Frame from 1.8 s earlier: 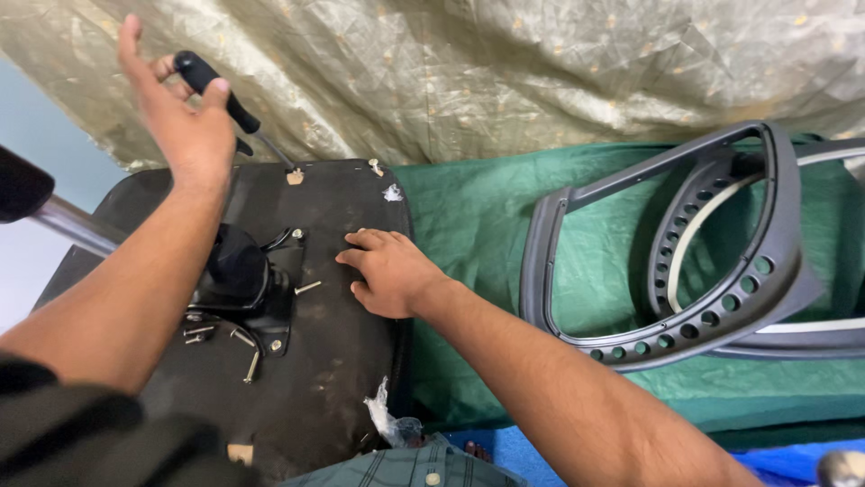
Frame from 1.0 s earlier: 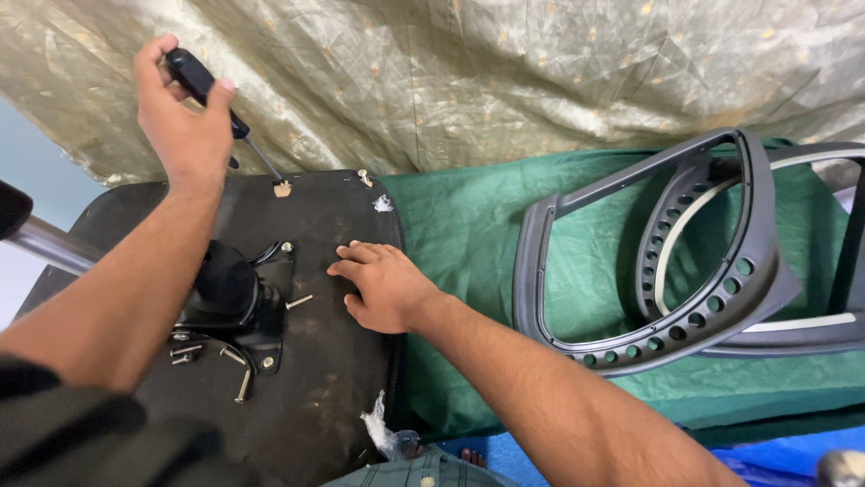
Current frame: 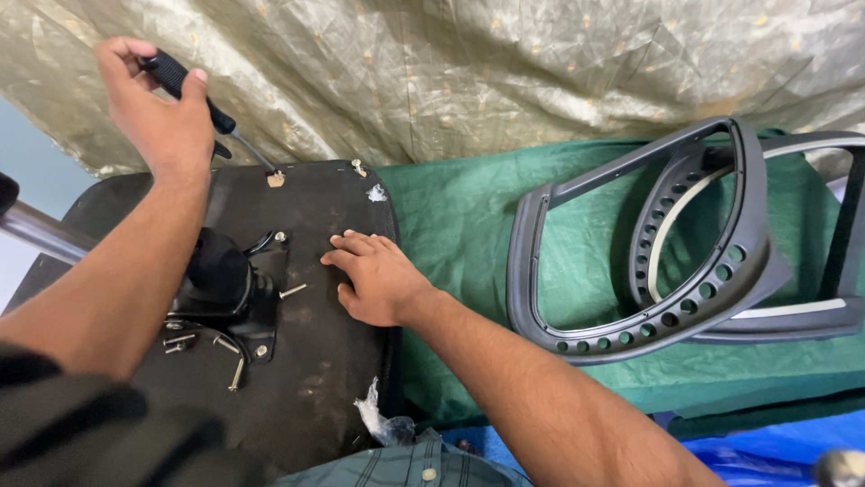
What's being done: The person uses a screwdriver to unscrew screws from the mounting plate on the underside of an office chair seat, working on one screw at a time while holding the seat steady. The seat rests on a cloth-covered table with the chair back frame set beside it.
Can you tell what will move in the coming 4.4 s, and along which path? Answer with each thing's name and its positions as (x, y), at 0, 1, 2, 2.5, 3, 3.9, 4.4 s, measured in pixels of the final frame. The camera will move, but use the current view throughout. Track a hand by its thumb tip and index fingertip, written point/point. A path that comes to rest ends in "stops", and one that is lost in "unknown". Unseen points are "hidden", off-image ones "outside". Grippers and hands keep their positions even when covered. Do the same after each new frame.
left hand: (199, 80)/(151, 58) (191, 85)/(150, 51) (172, 92)/(159, 63) unknown
right hand: (346, 288)/(327, 260) (345, 288)/(326, 258) (376, 332)/(352, 298) (396, 361)/(362, 316) (387, 339)/(359, 313) (392, 336)/(364, 315) (396, 331)/(366, 310)

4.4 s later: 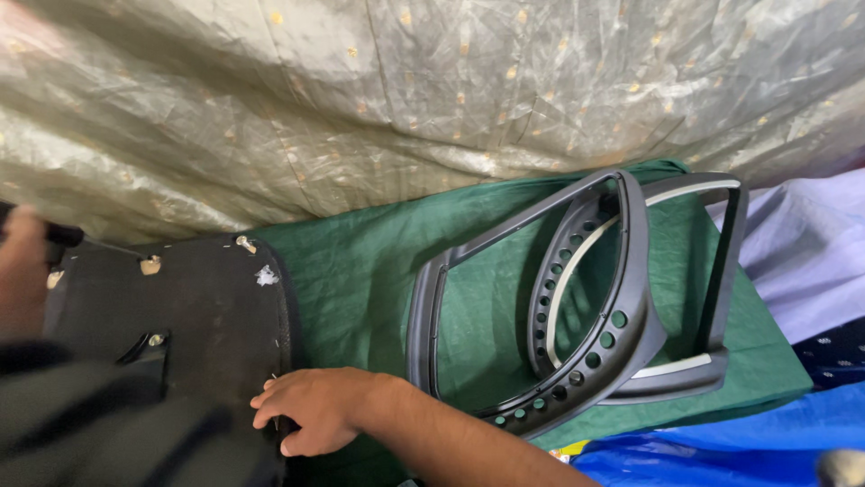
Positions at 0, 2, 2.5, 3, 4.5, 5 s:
black-handled screwdriver: (61, 235) hidden hidden (4, 197) (152, 155) (169, 156)
right hand: (290, 450)/(258, 426) (295, 451)/(260, 420) (293, 452)/(260, 428) (283, 442)/(251, 417) (126, 130)/(65, 63) (148, 134)/(98, 70)

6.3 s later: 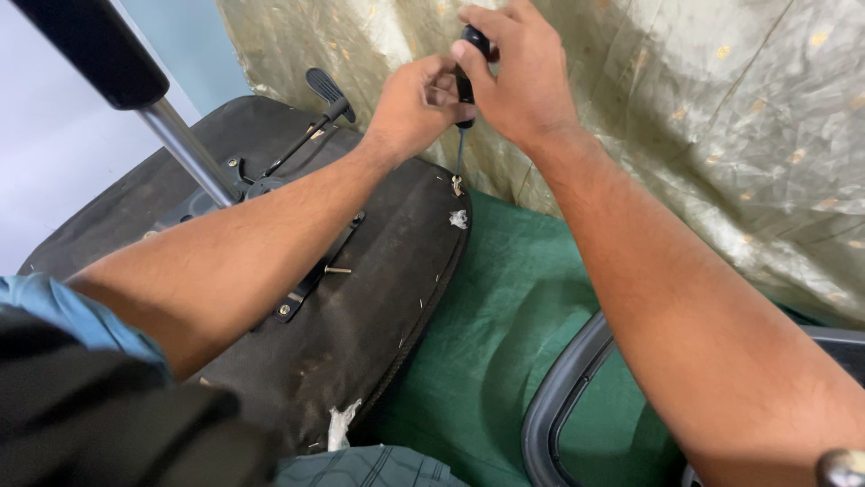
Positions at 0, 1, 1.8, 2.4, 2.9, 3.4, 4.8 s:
left hand: (467, 115)/(470, 75) (464, 126)/(470, 100) (470, 136)/(458, 116) (468, 128)/(468, 105) (460, 119)/(467, 87) (457, 123)/(468, 88) (452, 116)/(455, 75)
right hand: (462, 52)/(463, 14) (467, 62)/(458, 26) (461, 70)/(460, 43) (470, 45)/(462, 19) (463, 47)/(449, 13) (456, 57)/(439, 29) (461, 59)/(446, 23)

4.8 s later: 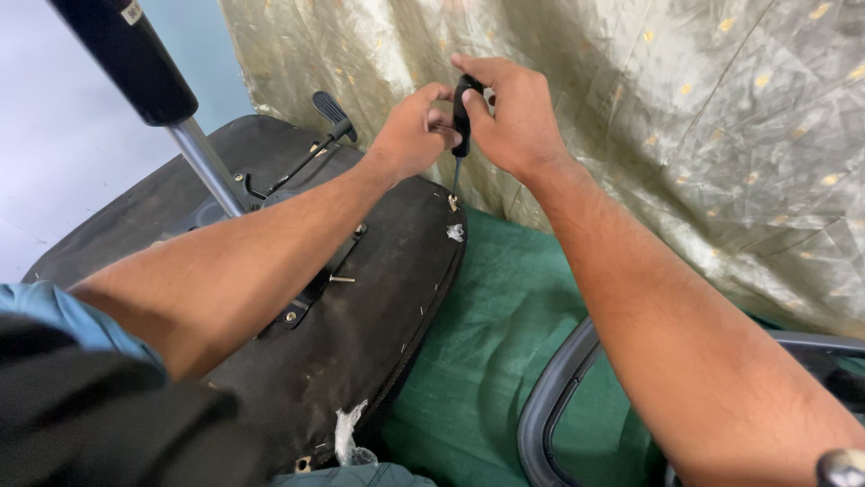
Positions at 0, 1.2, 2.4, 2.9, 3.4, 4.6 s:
left hand: (455, 140)/(458, 104) (466, 152)/(470, 124) (463, 144)/(468, 99) (461, 138)/(471, 99) (458, 139)/(473, 93) (469, 126)/(465, 92)
right hand: (468, 90)/(456, 58) (459, 104)/(456, 78) (461, 100)/(448, 72) (464, 98)/(454, 70) (464, 103)/(455, 73) (467, 95)/(462, 62)

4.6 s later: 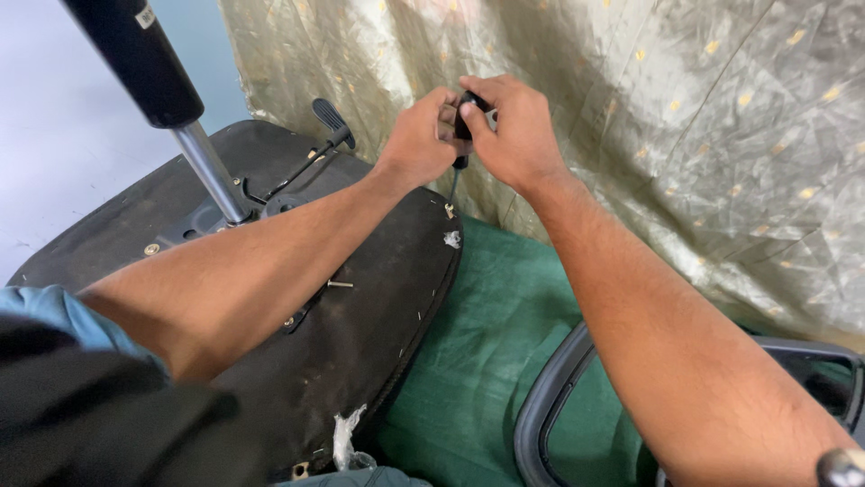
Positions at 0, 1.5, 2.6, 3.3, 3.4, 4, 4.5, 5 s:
left hand: (471, 140)/(467, 108) (460, 149)/(464, 103) (467, 150)/(469, 102) (466, 158)/(467, 127) (466, 157)/(470, 123) (459, 155)/(472, 110) (470, 156)/(470, 121) (473, 159)/(464, 112)
right hand: (471, 111)/(466, 80) (461, 108)/(454, 92) (465, 122)/(457, 97) (458, 118)/(459, 100) (464, 120)/(457, 96) (467, 129)/(459, 98) (472, 124)/(468, 93) (466, 120)/(468, 92)

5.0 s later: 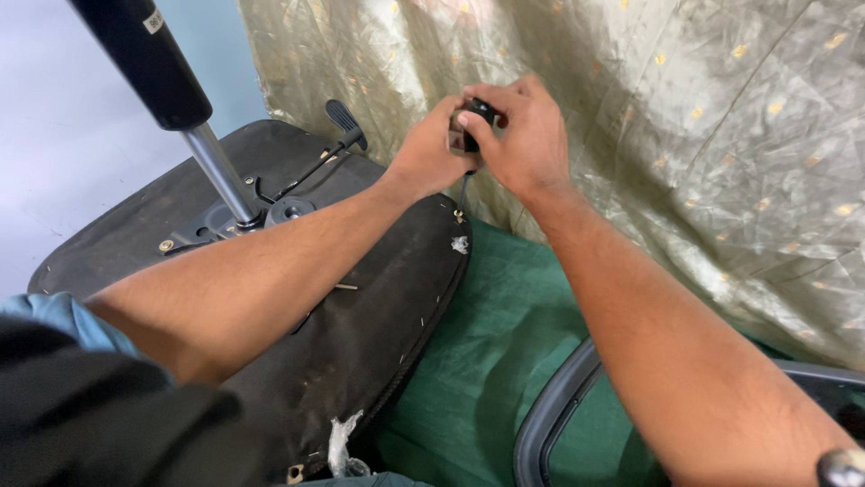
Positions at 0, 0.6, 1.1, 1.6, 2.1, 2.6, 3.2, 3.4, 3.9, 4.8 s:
black-handled screwdriver: (472, 149) (474, 151) (473, 157) (478, 154) (475, 158) (477, 163) (476, 169) (477, 161) (478, 161) (485, 155)
left hand: (480, 157)/(471, 109) (473, 146)/(468, 118) (473, 155)/(472, 131) (476, 151)/(472, 125) (474, 156)/(474, 119) (482, 160)/(482, 118) (482, 167)/(490, 122) (482, 165)/(483, 124) (484, 160)/(480, 125) (447, 188)/(456, 162)
right hand: (471, 118)/(474, 89) (467, 116)/(470, 86) (473, 127)/(471, 95) (484, 122)/(484, 87) (471, 128)/(474, 94) (476, 135)/(469, 107) (476, 137)/(472, 111) (477, 130)/(481, 108) (480, 134)/(488, 101) (487, 129)/(495, 98)

